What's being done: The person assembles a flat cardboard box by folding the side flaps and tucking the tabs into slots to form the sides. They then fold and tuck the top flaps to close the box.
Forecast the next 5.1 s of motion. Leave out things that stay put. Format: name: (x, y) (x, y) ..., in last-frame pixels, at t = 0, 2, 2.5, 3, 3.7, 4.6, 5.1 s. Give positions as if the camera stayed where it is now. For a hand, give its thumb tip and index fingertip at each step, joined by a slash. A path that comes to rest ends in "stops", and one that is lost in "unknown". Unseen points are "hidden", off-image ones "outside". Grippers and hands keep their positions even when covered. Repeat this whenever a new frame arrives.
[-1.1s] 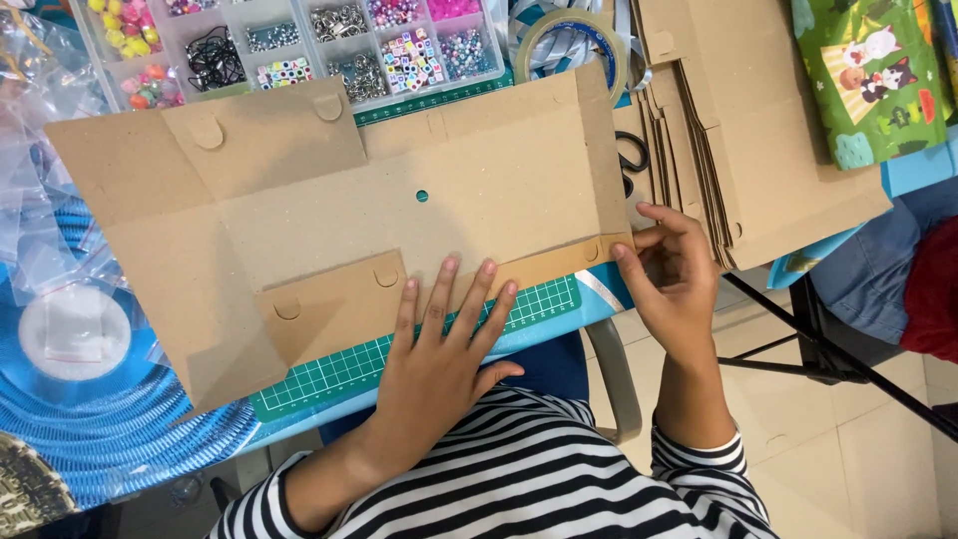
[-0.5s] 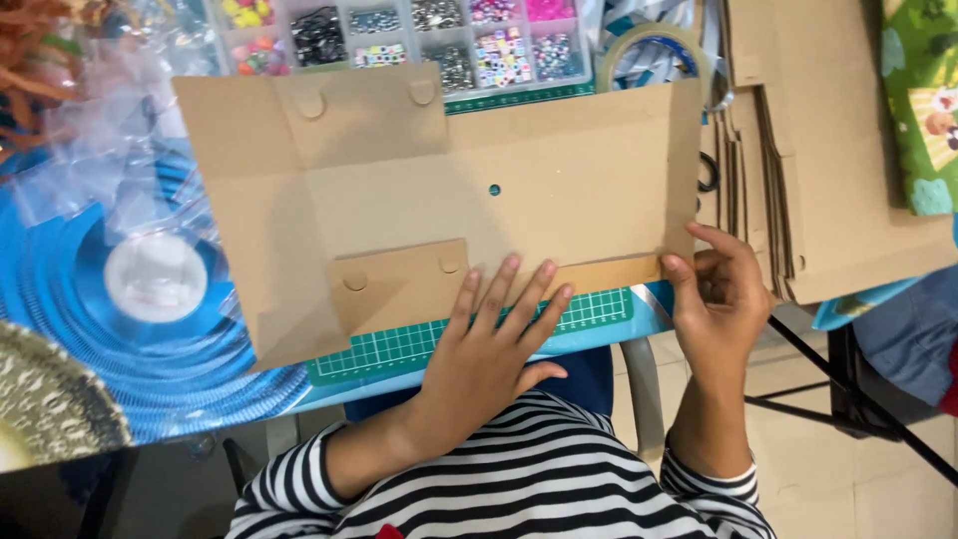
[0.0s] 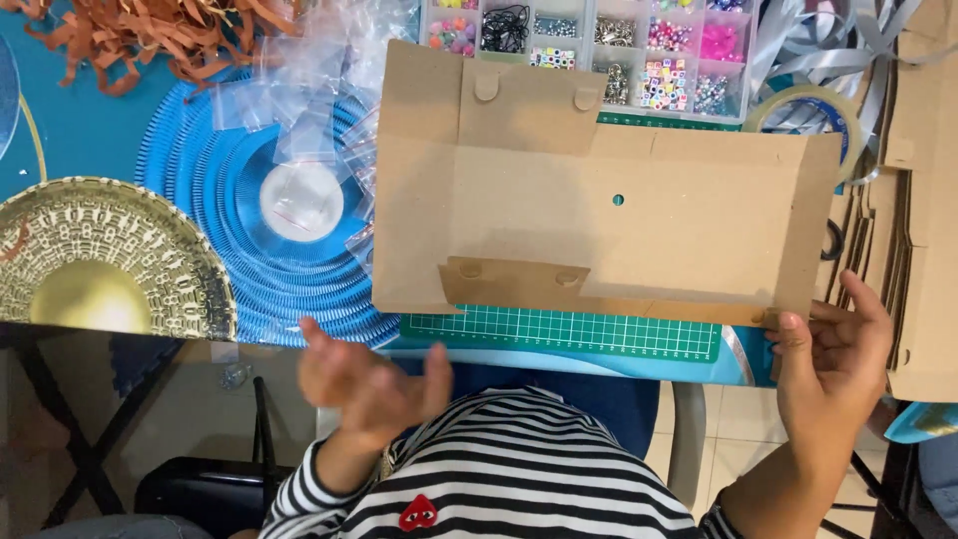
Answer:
brown cardboard box blank: (584, 210) (770, 227) (732, 205) (723, 236) (699, 232) (700, 225) (674, 230)
right hand: (793, 315)/(847, 277) (903, 301)/(913, 254) (803, 348)/(847, 332) (670, 413)/(683, 374) (588, 270)/(587, 258) (598, 334)/(594, 282) (579, 331)/(576, 289)

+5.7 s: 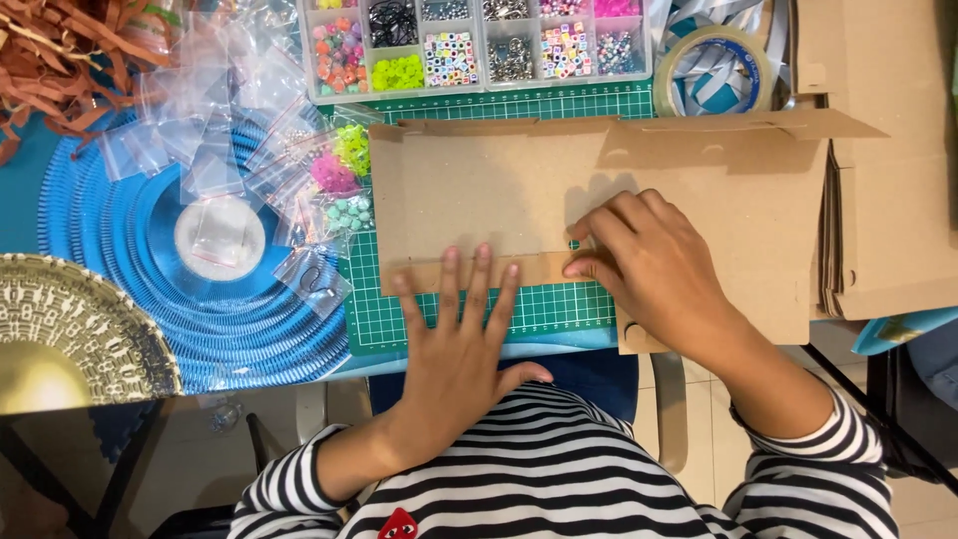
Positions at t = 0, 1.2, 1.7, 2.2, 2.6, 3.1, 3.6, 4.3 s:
brown cardboard box blank: (606, 202) (581, 206) (596, 189) (580, 190) (570, 196) (571, 200) (562, 200) (542, 206)
left hand: (558, 377)/(521, 264) (575, 380)/(537, 264) (633, 361)/(633, 250) (628, 363)/(625, 247) (625, 362)/(615, 249) (626, 356)/(615, 250) (623, 353)/(608, 249) (618, 357)/(603, 252)
right hand: (565, 268)/(581, 240) (685, 308)/(678, 269) (656, 251)/(702, 187) (620, 320)/(678, 242) (719, 345)/(747, 263) (748, 263)/(836, 209) (740, 257)/(868, 190) (739, 265)/(740, 247)

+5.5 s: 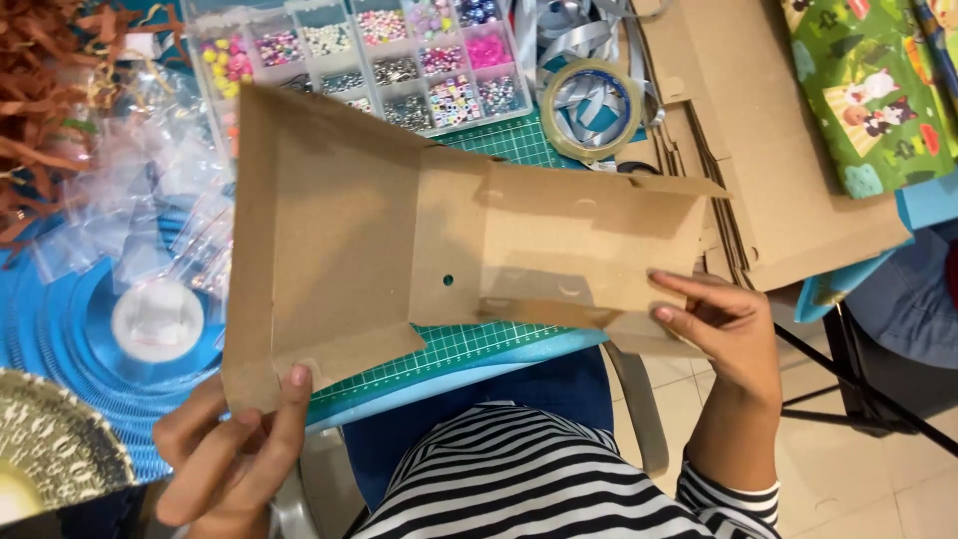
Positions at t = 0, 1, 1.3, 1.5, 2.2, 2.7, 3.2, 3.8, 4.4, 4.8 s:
brown cardboard box blank: (457, 240) (448, 179) (432, 136) (423, 123) (427, 125) (419, 119) (418, 109) (408, 114) (431, 115) (441, 126)
left hand: (278, 346)/(307, 375) (273, 92)/(256, 91) unknown
right hand: (657, 314)/(659, 275) (480, 367)/(479, 372) (470, 331)/(461, 329) (455, 342)/(457, 322) (373, 344)/(376, 328) (397, 325)/(412, 290) (392, 280)/(402, 229) (606, 178)/(547, 141) (595, 245)/(579, 210) (538, 321)/(560, 250)

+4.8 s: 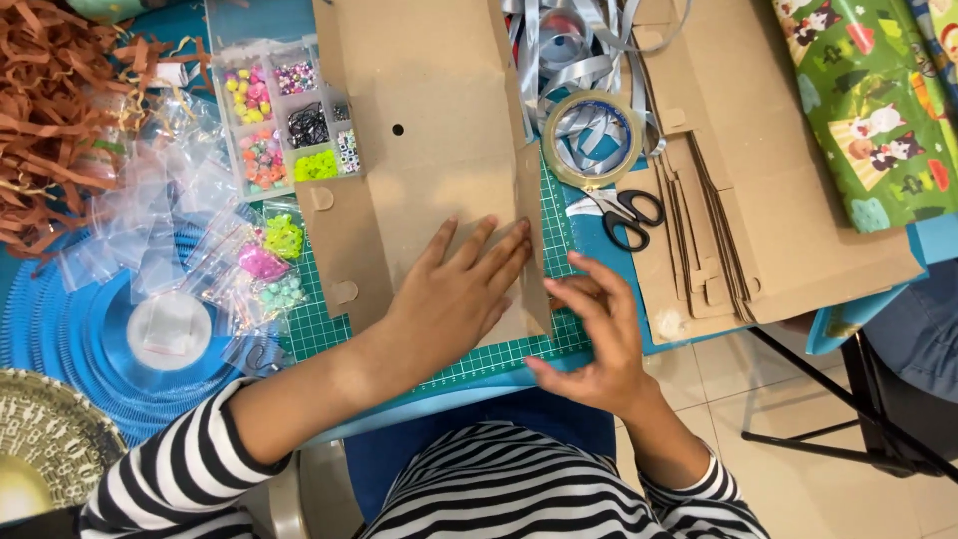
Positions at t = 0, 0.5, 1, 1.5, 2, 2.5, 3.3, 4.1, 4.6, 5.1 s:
brown cardboard box blank: (442, 157) (444, 159) (436, 162) (420, 162) (422, 151) (421, 152) (417, 139) (415, 134) (411, 137) (407, 137)
left hand: (510, 303)/(527, 246) (517, 308)/(544, 246) (490, 290)/(514, 244) (305, 306)/(288, 269) (381, 280)/(393, 260) (363, 283)/(335, 212) (390, 297)/(357, 240) (386, 295)/(371, 264) (387, 303)/(362, 266) (389, 305)/(358, 271)
right hand: (529, 351)/(552, 282) (558, 328)/(561, 318) (534, 326)/(521, 313) (546, 235)/(552, 209) (517, 256)/(516, 231) (398, 319)/(387, 292) (394, 282)/(370, 259) (412, 293)/(392, 222) (402, 297)/(400, 252) (383, 294)/(372, 279)

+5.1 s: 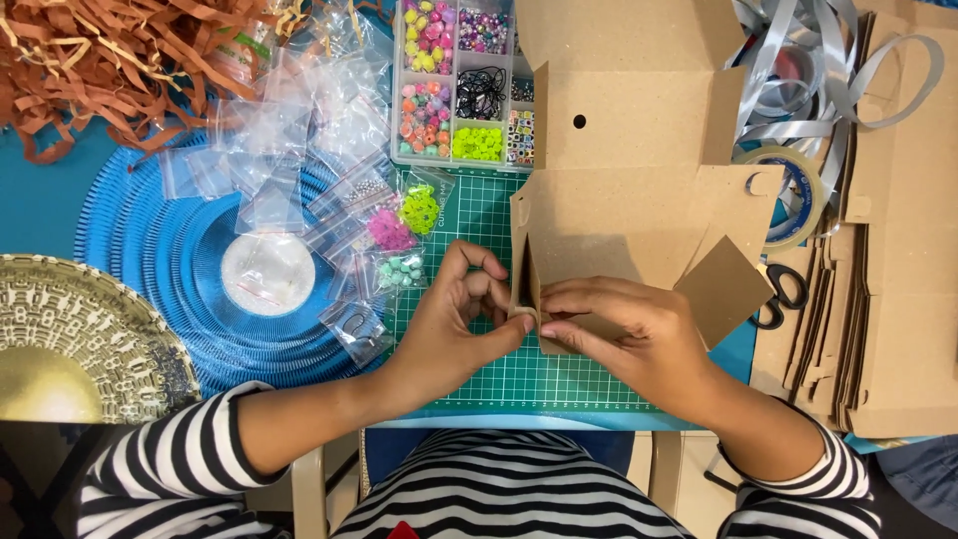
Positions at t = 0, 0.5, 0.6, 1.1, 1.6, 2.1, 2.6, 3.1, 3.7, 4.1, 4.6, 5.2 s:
brown cardboard box blank: (626, 159) (618, 161) (617, 159) (623, 167) (622, 171) (617, 168) (622, 166) (623, 166) (624, 166) (624, 169) (626, 174) (641, 188)
left hand: (527, 325)/(502, 276) (535, 318)/(511, 274) (531, 315)/(507, 272) (527, 322)/(497, 280) (534, 329)/(505, 285) (538, 333)/(510, 284) (535, 328)/(512, 281) (539, 330)/(520, 290) (541, 329)/(523, 291) (537, 322)/(535, 314) (542, 323)/(533, 297) (495, 320)/(557, 312)
right hand: (545, 323)/(539, 305) (554, 314)/(545, 300) (557, 313)/(548, 299) (556, 323)/(539, 304) (553, 334)/(566, 340) (551, 342)/(551, 326) (545, 341)/(545, 326) (540, 345)/(548, 325) (555, 335)/(556, 314) (555, 330)/(558, 314) (558, 343)/(545, 339) (744, 332)/(728, 320)

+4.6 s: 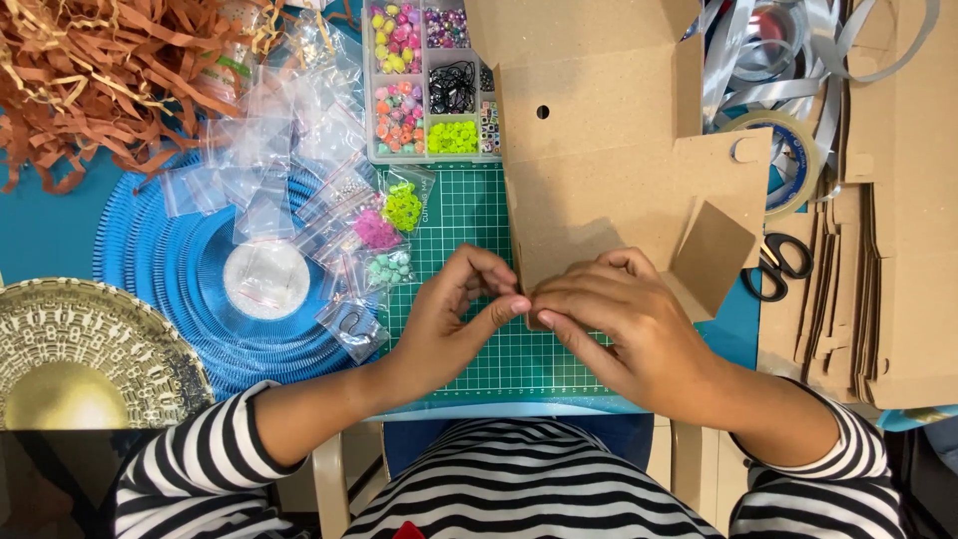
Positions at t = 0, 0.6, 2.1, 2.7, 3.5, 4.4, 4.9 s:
brown cardboard box blank: (593, 147) (607, 159) (601, 184) (593, 183) (595, 181) (587, 180) (578, 186)
left hand: (525, 303)/(514, 279) (472, 302)/(537, 291) (682, 311)/(673, 253) (691, 315)/(676, 253) (654, 329)/(672, 281) (672, 338)/(678, 287) (658, 320)/(710, 303)
right hand: (537, 320)/(525, 317) (713, 292)/(697, 282) (676, 323)/(716, 258) (667, 319)/(712, 262) (664, 318)/(716, 263) (664, 326)/(669, 313) (689, 333)/(682, 325)

